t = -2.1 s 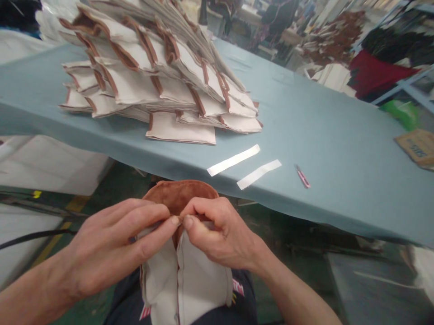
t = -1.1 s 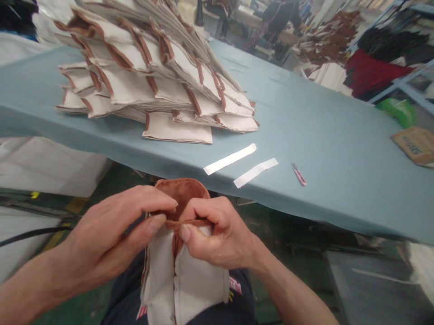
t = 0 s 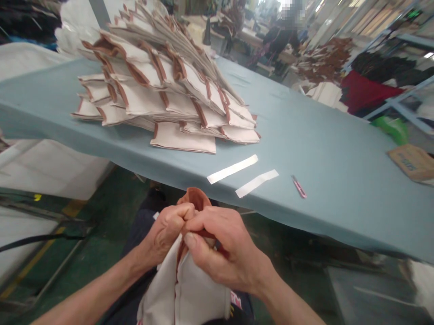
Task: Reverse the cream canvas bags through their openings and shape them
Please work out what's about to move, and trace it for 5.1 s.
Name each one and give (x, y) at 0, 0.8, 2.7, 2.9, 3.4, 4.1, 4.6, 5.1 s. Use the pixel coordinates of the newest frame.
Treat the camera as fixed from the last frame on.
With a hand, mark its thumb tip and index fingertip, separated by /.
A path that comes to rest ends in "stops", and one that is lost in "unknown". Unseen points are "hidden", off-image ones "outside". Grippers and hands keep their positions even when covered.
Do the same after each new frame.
cream canvas bag with brown lining: (182, 275) (188, 268) (173, 251) (182, 259) (182, 252) (183, 253) (179, 255) (177, 257)
left hand: (201, 216)/(184, 235) (197, 226)/(163, 240) (144, 225)/(145, 228) (169, 228)/(175, 237) (187, 219)/(174, 234) (179, 216)/(173, 236) (174, 221)/(168, 241) unknown
right hand: (189, 237)/(191, 253) (182, 232)/(199, 236) (189, 229)/(201, 233) (177, 238)/(195, 238) (179, 218)/(194, 222) (176, 226)/(197, 223) (184, 226)/(195, 229) (176, 216)/(188, 218)

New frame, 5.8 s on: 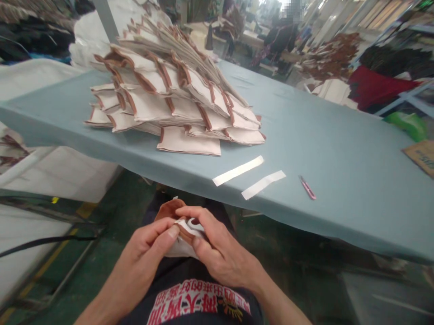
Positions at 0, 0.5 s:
cream canvas bag with brown lining: (178, 231) (178, 240)
left hand: (182, 227)/(185, 245) (186, 246)/(187, 246)
right hand: (195, 240)/(177, 216) (193, 259)/(200, 261)

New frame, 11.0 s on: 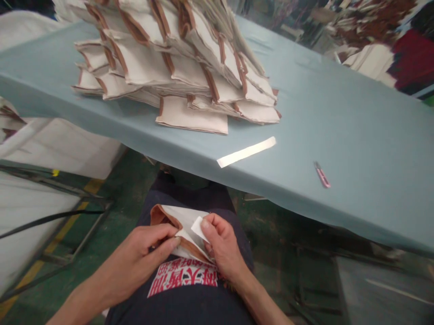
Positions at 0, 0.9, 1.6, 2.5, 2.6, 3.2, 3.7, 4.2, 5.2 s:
cream canvas bag with brown lining: (182, 229) (196, 207) (194, 205) (174, 208) (173, 206) (172, 207) (177, 207) (176, 209) (168, 212)
white fabric strip: (199, 228) (217, 267) (206, 263) (194, 215) (193, 215) (194, 213) (198, 214) (193, 224) (201, 249)
left hand: (183, 240)/(181, 256) (187, 198)/(190, 214) (182, 201)/(183, 211) (181, 211)/(192, 224) (182, 209)/(188, 228) (185, 207)/(174, 232) (187, 216)/(187, 224) (183, 218)/(190, 230) (183, 223)/(185, 247)
right hand: (203, 218)/(204, 233) (213, 248)/(218, 269) (199, 244)/(203, 263) (189, 211)/(202, 224) (187, 211)/(201, 224) (186, 206)/(199, 219) (190, 208)/(200, 221) (181, 215)/(199, 223) (189, 232)/(189, 206)

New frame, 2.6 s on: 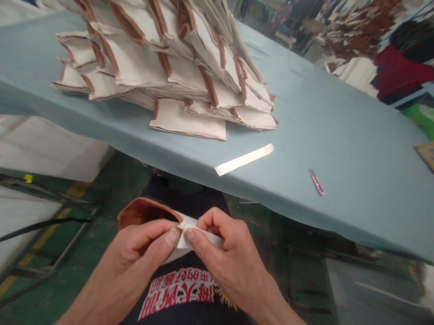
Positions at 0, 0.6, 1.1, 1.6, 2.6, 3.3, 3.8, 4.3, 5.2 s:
cream canvas bag with brown lining: (170, 226) (167, 226) (173, 225) (172, 228) (164, 236) (163, 238) (176, 230) (179, 250) (176, 248)
white fabric strip: (192, 236) (192, 231) (196, 232) (191, 244) (201, 278) (189, 289) (181, 288) (189, 312) (200, 306)
left hand: (179, 230)/(186, 250) (183, 226)/(170, 254) (185, 236)/(184, 243) (180, 240)/(188, 252) (181, 245)/(183, 274) (162, 254)/(176, 271) (157, 253)/(181, 259) (163, 274)/(191, 273) (183, 265)/(170, 290)
right hand: (185, 231)/(201, 246) (183, 224)/(197, 238) (188, 225)/(198, 239) (178, 235)/(197, 241) (188, 260)/(188, 228) (184, 252)/(193, 258) (162, 265)/(185, 264) (185, 272)/(182, 272) (198, 266)/(200, 279)

